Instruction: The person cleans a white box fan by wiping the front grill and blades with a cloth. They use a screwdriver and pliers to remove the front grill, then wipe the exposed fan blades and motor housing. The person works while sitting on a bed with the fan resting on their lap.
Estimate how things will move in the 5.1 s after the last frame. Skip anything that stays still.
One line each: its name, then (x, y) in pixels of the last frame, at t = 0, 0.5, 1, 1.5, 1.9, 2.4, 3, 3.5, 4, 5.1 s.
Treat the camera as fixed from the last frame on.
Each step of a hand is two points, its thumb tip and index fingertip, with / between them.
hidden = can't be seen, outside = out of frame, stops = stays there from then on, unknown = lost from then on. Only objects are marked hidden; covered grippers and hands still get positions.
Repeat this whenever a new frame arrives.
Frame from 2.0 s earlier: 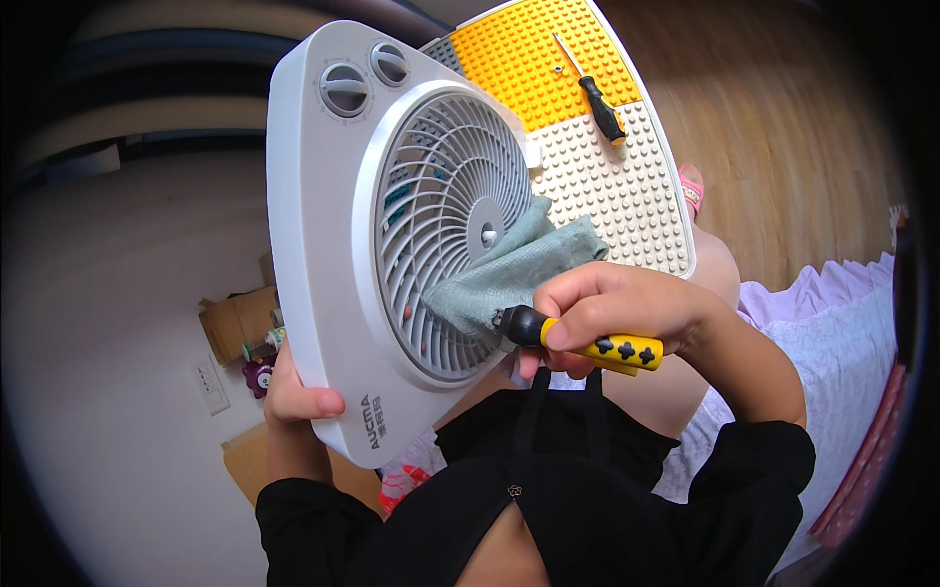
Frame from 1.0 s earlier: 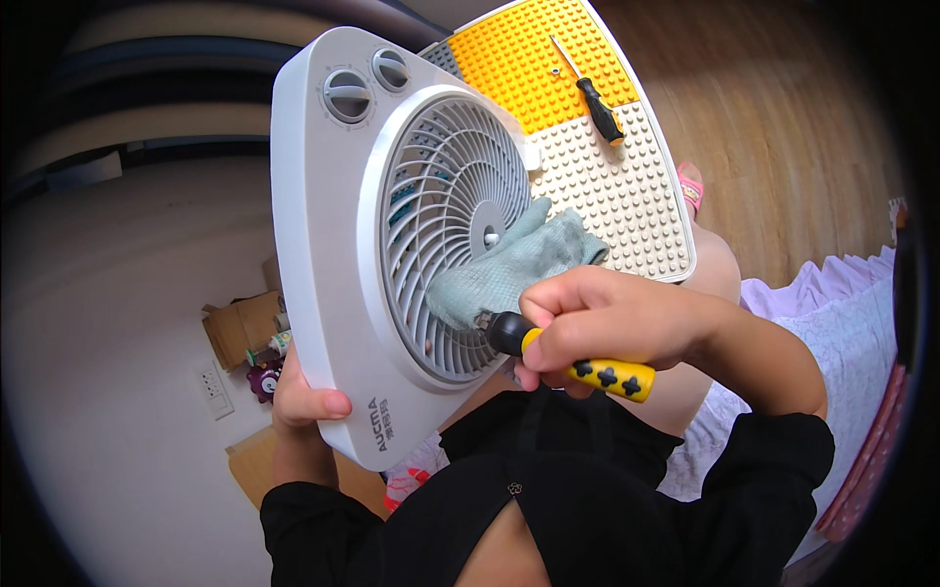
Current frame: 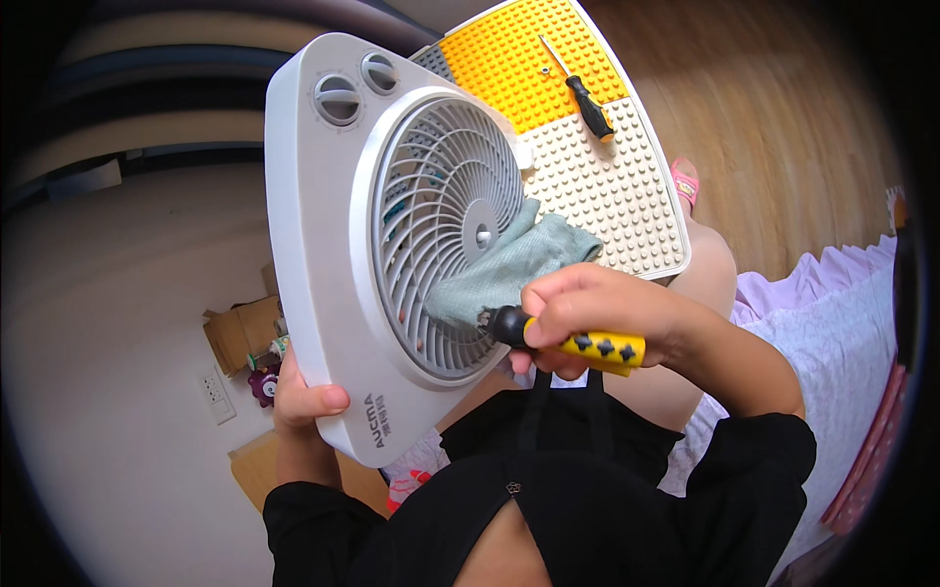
gray-green cleaning cloth: (511, 264) (517, 255) (478, 250) (504, 252) (477, 241) (519, 254) (554, 371) (538, 404) (566, 381) (559, 362)
yellow-handled pliers: (529, 330) (555, 317) (533, 269) (545, 307) (533, 260) (559, 355) (610, 486) (629, 198) (636, 209) (636, 209)
left hand: (339, 393)/(369, 287) (331, 386)/(358, 285) (336, 389)/(361, 287) (334, 393)/(368, 287) (334, 391)/(360, 290) (322, 381)/(338, 287) (513, 393)/(500, 368) (509, 396)/(533, 371) (520, 383)/(521, 353) (473, 466)/(449, 430)
right hand: (531, 322)/(539, 343) (552, 316)/(557, 340) (537, 241)/(529, 272) (549, 287)/(547, 314) (539, 240)/(535, 251) (552, 388)/(596, 359) (613, 515)/(574, 417) (634, 229)/(635, 188) (603, 365)/(589, 358) (557, 366)/(550, 338)

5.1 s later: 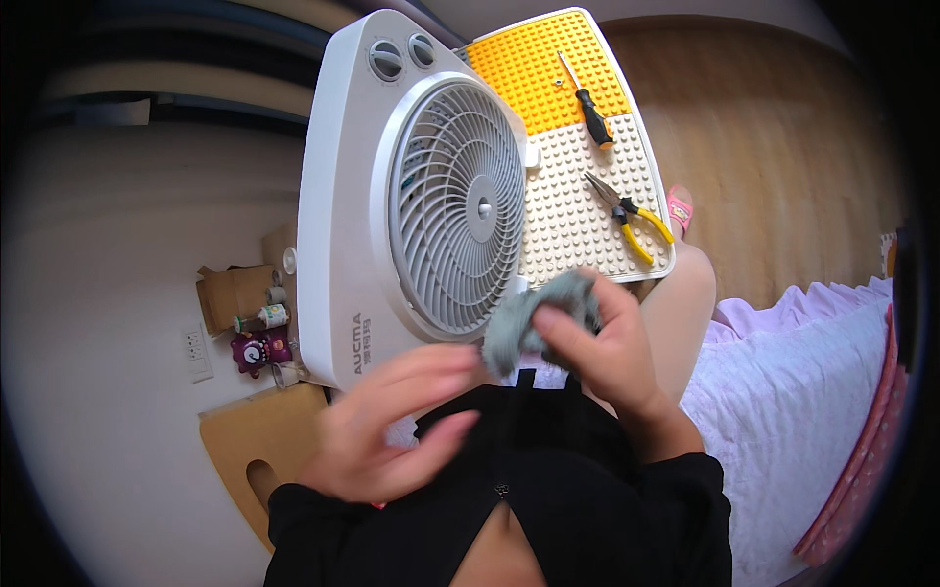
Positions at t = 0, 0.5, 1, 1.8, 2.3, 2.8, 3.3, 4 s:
gray-green cleaning cloth: (536, 316) (495, 208) (512, 180) (493, 189) (506, 188) (498, 177) (525, 203) (549, 195)
left hand: (445, 407)/(426, 359) (348, 267)/(342, 195) (351, 272)/(343, 197) (307, 285)/(367, 209) stops
right hand: (533, 317)/(529, 294) (423, 271)/(403, 238) (446, 217)/(438, 188) (431, 254)/(415, 226) (428, 250)/(417, 218) (429, 223)/(413, 191) (539, 162)/(527, 153) (488, 204)/(484, 222)

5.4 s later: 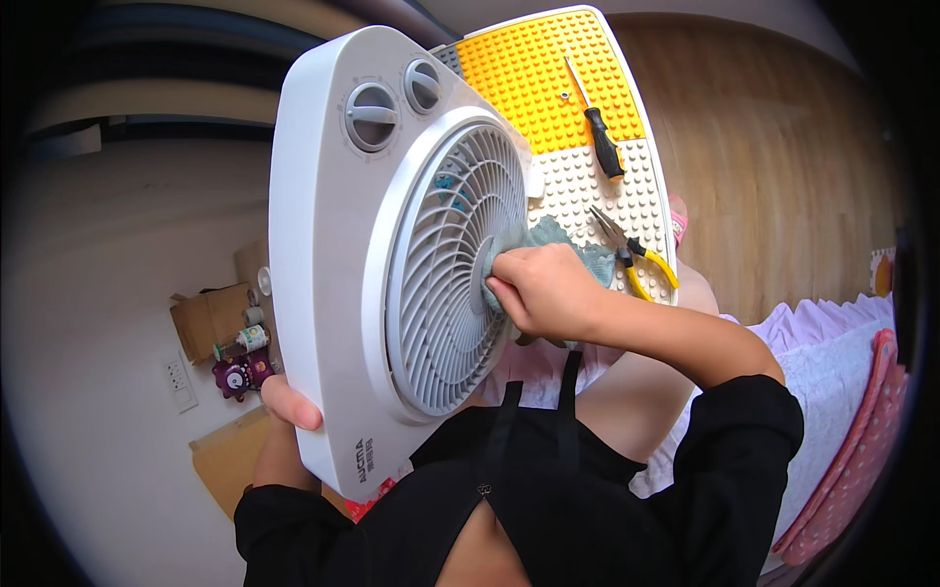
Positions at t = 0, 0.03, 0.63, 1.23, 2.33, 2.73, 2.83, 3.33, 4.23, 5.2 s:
white box fan: (397, 258) (395, 258) (408, 282) (405, 285) (407, 283) (409, 283) (406, 286) (411, 283) (413, 279) (404, 279)
gray-green cleaning cloth: (551, 241) (549, 239) (515, 289) (492, 282) (523, 283) (549, 301) (556, 286) (527, 304) (560, 295) (538, 290)
left hand: (301, 414)/(374, 308) (301, 412)/(373, 306) (313, 402)/(373, 291) (311, 407)/(367, 289) (317, 400)/(366, 275) (304, 388)/(365, 278) (301, 391)/(365, 281) (276, 407)/(338, 295) (290, 425)/(335, 291) (311, 405)/(355, 271)
right hand: (489, 285)/(507, 285) (488, 285)/(506, 285) (443, 347)/(460, 338) (450, 311)/(463, 305) (459, 318)/(455, 306) (555, 269)/(560, 263) (566, 263)/(575, 252) (512, 312)/(513, 293) (478, 302)/(472, 283) (439, 306)/(426, 293)

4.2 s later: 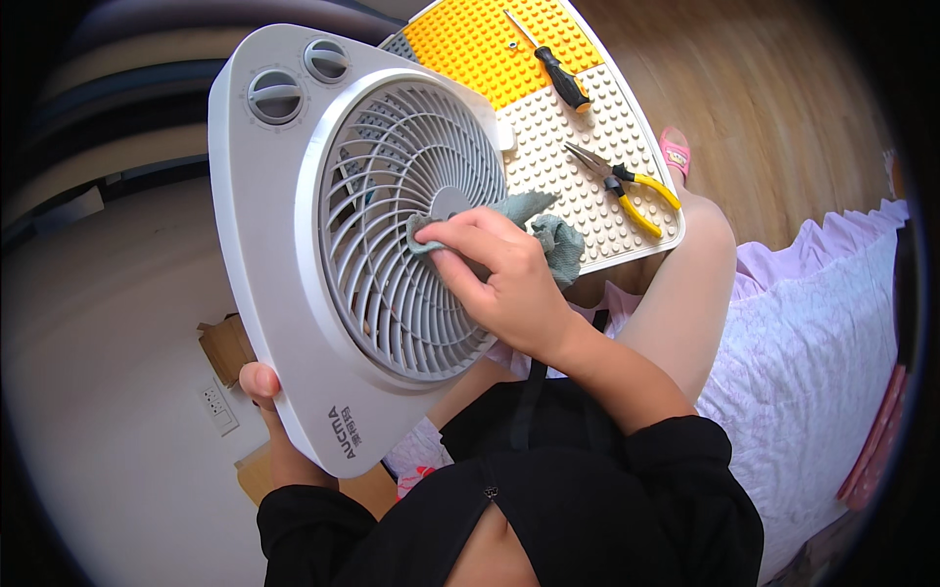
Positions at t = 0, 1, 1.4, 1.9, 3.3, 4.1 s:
white box fan: (364, 241) (353, 242) (347, 252) (342, 251) (304, 336) (340, 287)
gray-green cleaning cloth: (529, 230) (485, 221) (478, 212) (516, 239) (564, 321) hidden
left hand: (259, 394)/(299, 269) (273, 371)/(319, 249) (284, 369)/(341, 259) (291, 368)/(346, 256) (284, 383)/(339, 308) (286, 344)/(288, 288)
right hand: (443, 254)/(432, 236) (391, 261)/(368, 247) (391, 241)/(374, 224) (400, 225)/(372, 198) (608, 276)/(584, 243) (448, 386)/(378, 316)

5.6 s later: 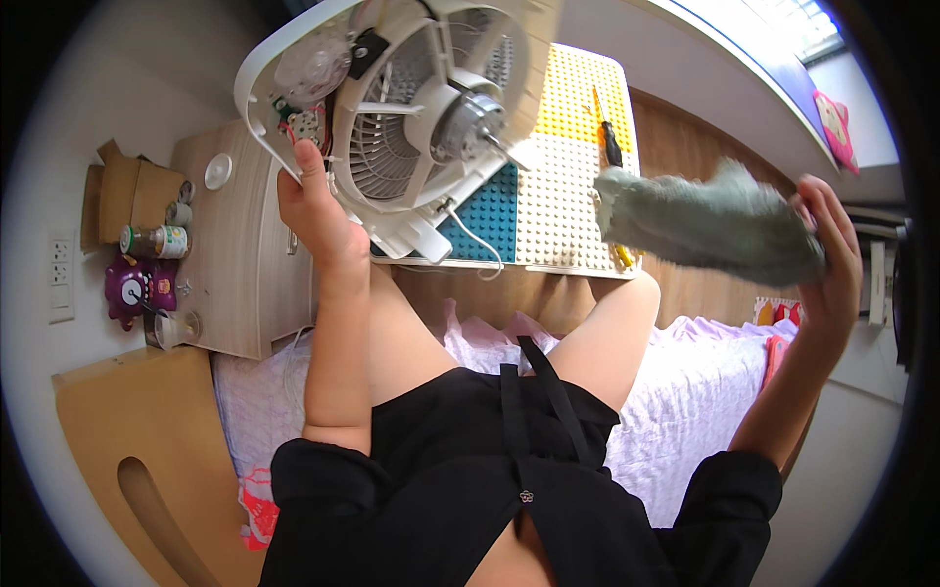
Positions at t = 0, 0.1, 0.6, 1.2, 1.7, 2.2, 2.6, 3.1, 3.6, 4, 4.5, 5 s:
white box fan: (404, 117) (397, 109) (442, 126) (416, 138) (395, 136) (400, 134) (423, 134) (438, 134) (439, 130) (427, 131) (439, 130) (434, 127)
gray-green cleaning cloth: (708, 223) (729, 305) (683, 278) (581, 222) (549, 219) (531, 195) (537, 200) (558, 202) (548, 206) (545, 214) (552, 212) (543, 215)
left hand: (301, 141)/(314, 135) (315, 151)/(321, 144) (434, 234)/(374, 195) (434, 262)/(395, 209) (422, 291)/(373, 231) (433, 301)/(389, 241) (461, 312)/(437, 257) (485, 317)/(463, 272) (480, 293)/(455, 250) (473, 322)/(457, 270) (478, 302)/(469, 262) (478, 303)/(467, 267)
right hand: (818, 196)/(795, 171) (838, 255)/(818, 222) (750, 266)/(733, 234) (585, 236)/(572, 223) (521, 242)/(507, 218) (460, 232)/(452, 193) (470, 250)/(460, 209) (508, 223)/(484, 195) (480, 222)/(468, 195) (503, 220)/(490, 202) (491, 225)/(481, 196) (485, 230)/(477, 206)

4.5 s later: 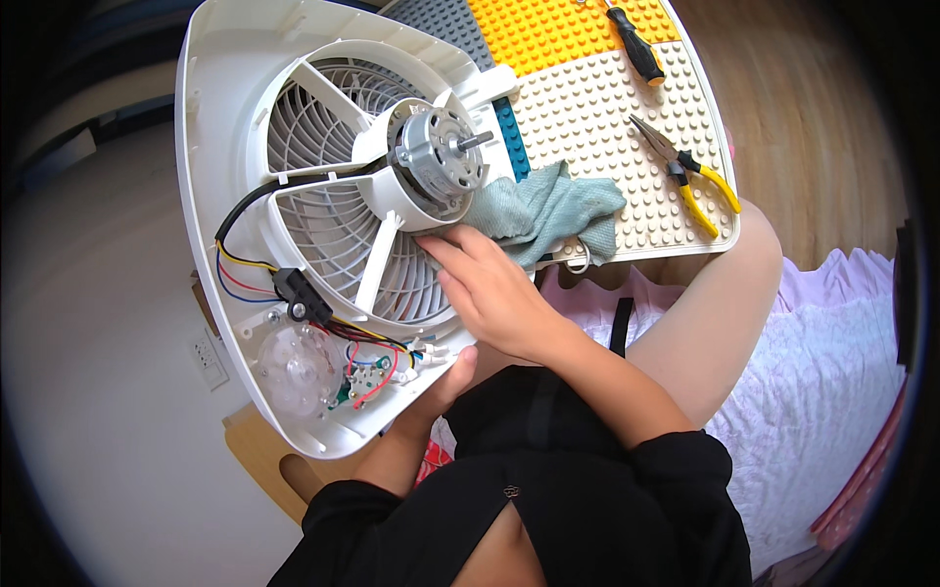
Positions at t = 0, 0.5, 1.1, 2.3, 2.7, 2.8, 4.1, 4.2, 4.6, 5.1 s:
gray-green cleaning cloth: (543, 214) (543, 213) (541, 218) (561, 210) (569, 218) (572, 219) (587, 210) (601, 185) (605, 162) (634, 183)
black and orange screwdriver: (624, 29) (624, 29) (624, 29) (728, 164) (657, 334) (664, 311) (681, 289) (680, 293) (699, 301) (674, 323)
left hand: (466, 353)/(459, 306) (471, 352)/(462, 308) (481, 342)/(468, 302) (568, 236)/(557, 212) (520, 201)/(522, 201) (517, 206)/(517, 203) (577, 201)/(572, 194) (571, 198)/(565, 191) (518, 187)/(517, 175) (554, 329)/(574, 322)
right hand: (445, 279)/(426, 248) (458, 272)/(435, 252) (574, 222)/(580, 208) (731, 192)/(705, 190) (674, 358)/(668, 344) (674, 343)/(669, 331) (686, 318)/(688, 303) (687, 324)/(687, 305) (699, 339)/(698, 312) (679, 354)/(671, 331)

